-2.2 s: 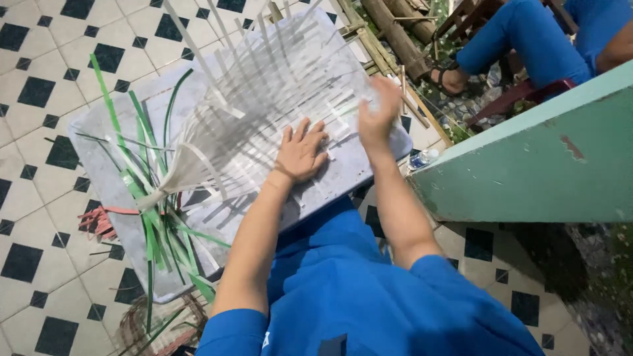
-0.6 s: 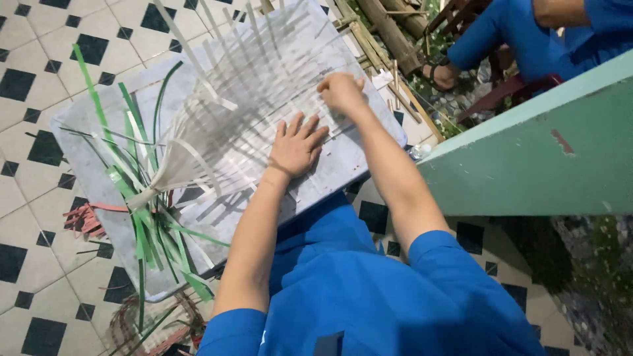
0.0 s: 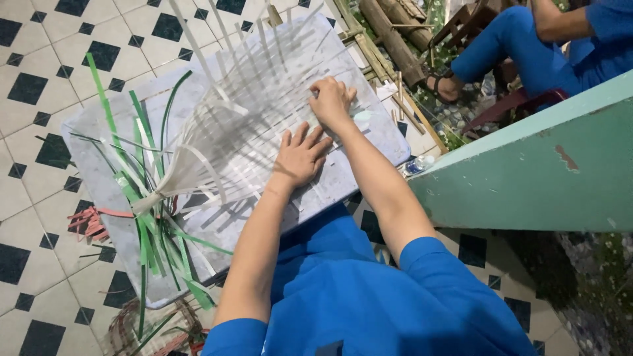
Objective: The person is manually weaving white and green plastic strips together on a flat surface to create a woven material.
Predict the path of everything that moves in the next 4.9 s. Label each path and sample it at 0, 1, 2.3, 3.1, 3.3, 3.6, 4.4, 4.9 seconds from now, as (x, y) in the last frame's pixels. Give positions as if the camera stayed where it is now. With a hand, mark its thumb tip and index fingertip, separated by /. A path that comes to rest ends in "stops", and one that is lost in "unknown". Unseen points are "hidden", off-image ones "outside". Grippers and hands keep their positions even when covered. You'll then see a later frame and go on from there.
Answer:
right hand: (313, 99)/(312, 92) (294, 28)/(285, 28) (311, 58)/(289, 55) (356, 131)/(355, 124) (369, 135)/(368, 132) (356, 140)/(358, 129) (339, 143)/(345, 136) (336, 142)/(346, 139)

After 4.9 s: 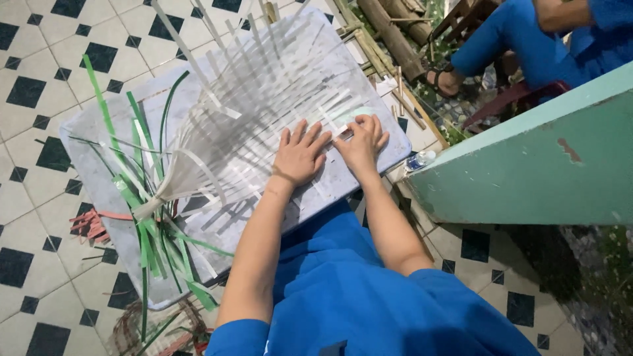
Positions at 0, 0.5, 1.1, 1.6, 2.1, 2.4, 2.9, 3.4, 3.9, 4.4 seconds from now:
left hand: (324, 157)/(330, 134) (331, 161)/(332, 134) stops
right hand: (334, 140)/(345, 137) (340, 138)/(344, 133) (351, 135)/(353, 119) (360, 134)/(369, 121) (354, 136)/(369, 115) (349, 137)/(352, 130) (346, 140)/(350, 137) (345, 141)/(348, 139) (346, 138)/(346, 137) (343, 134)/(345, 135)

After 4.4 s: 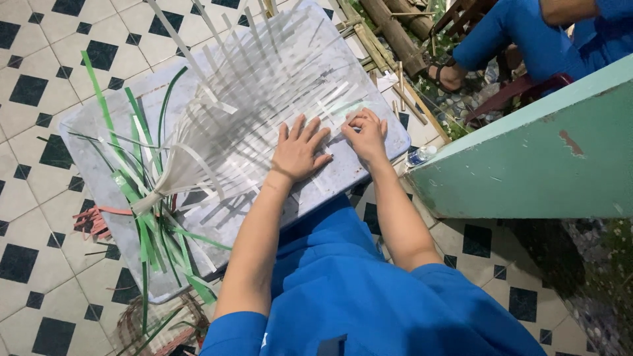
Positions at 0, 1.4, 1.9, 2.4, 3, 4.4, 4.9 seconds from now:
right hand: (341, 128)/(343, 128) (344, 131)/(341, 128) (344, 132)/(339, 131) (343, 122)/(345, 130) (333, 133)/(341, 134) (328, 132)/(342, 119) (341, 123)/(345, 134)

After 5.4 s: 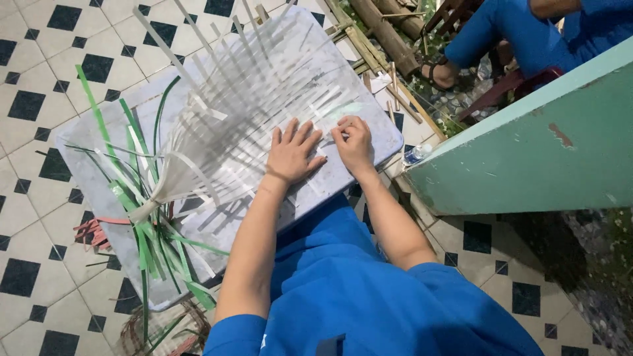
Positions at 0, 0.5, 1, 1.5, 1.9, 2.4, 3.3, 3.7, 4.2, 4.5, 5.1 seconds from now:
left hand: (326, 159)/(320, 133) (321, 163)/(319, 132) (323, 127)/(328, 122) (327, 136)/(327, 128) (327, 136)/(324, 128) (327, 139)/(323, 125) (314, 137)/(318, 112) (280, 182)/(282, 171) (279, 190)/(281, 175) (185, 207)/(167, 189) (184, 239)/(131, 230)
right hand: (333, 127)/(339, 141) (335, 127)/(343, 131) (349, 125)/(350, 135) (346, 132)/(347, 136) (339, 130)/(341, 134) (334, 132)/(338, 132) (337, 129)/(344, 113) (343, 128)/(357, 105) (281, 176)/(275, 161) (278, 175)/(272, 160) (273, 167)/(266, 158)

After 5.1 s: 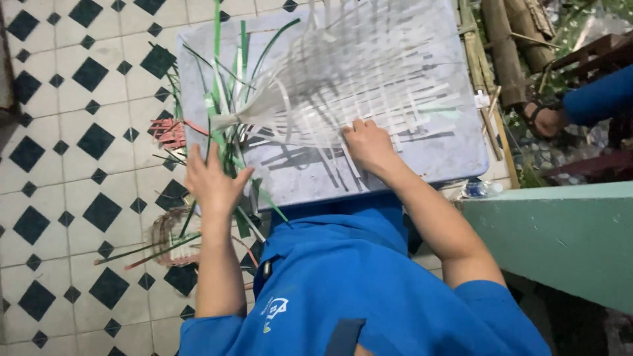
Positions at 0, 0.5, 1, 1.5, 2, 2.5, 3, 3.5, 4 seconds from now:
white woven plastic strip piece: (341, 94) (344, 106) (353, 144) (344, 149) (349, 148) (348, 147) (333, 150) (342, 149) (338, 145)
bunch of green plastic strips: (226, 143) (216, 138) (216, 133) (226, 127) stops
left hand: (251, 170)/(214, 143) (232, 166)/(214, 139) (222, 153)/(214, 129) (199, 144)/(181, 118) (285, 115)/(284, 99) (295, 107)/(301, 101) (404, 135)/(416, 123) (367, 98)/(373, 67) (412, 92)/(391, 94)
right hand: (351, 141)/(348, 130) (363, 154)/(358, 155) (369, 187)/(367, 186) (356, 200)/(354, 199) (345, 210)/(341, 195) (355, 197)/(347, 177) (355, 152)/(363, 133) (361, 171)/(370, 157) (360, 171)/(362, 145)

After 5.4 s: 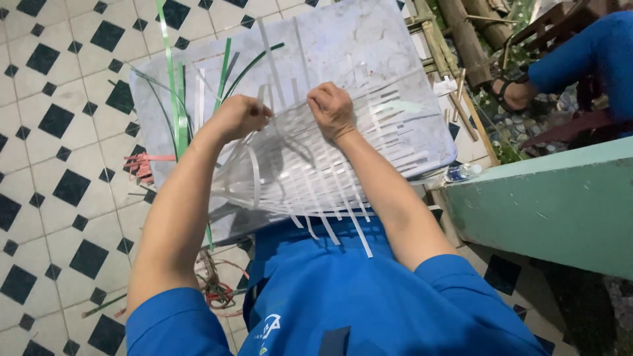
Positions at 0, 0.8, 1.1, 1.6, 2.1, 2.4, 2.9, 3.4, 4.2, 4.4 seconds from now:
left hand: (266, 124)/(268, 118) (354, 124)/(363, 112) (328, 109)/(338, 97) (320, 111)/(321, 88) (296, 107)/(305, 89) (291, 105)/(297, 94) (283, 97)/(286, 79) (282, 97)/(286, 77) (305, 109)/(308, 91) (310, 114)/(313, 96)
right hand: (307, 96)/(309, 97) (311, 104)/(317, 109) (313, 103)/(321, 109) (321, 102)/(320, 103) (317, 96)/(316, 90) (319, 92)/(318, 84) (326, 86)/(333, 63) (313, 91)/(314, 84) (331, 92)/(325, 69) (332, 93)/(327, 83)

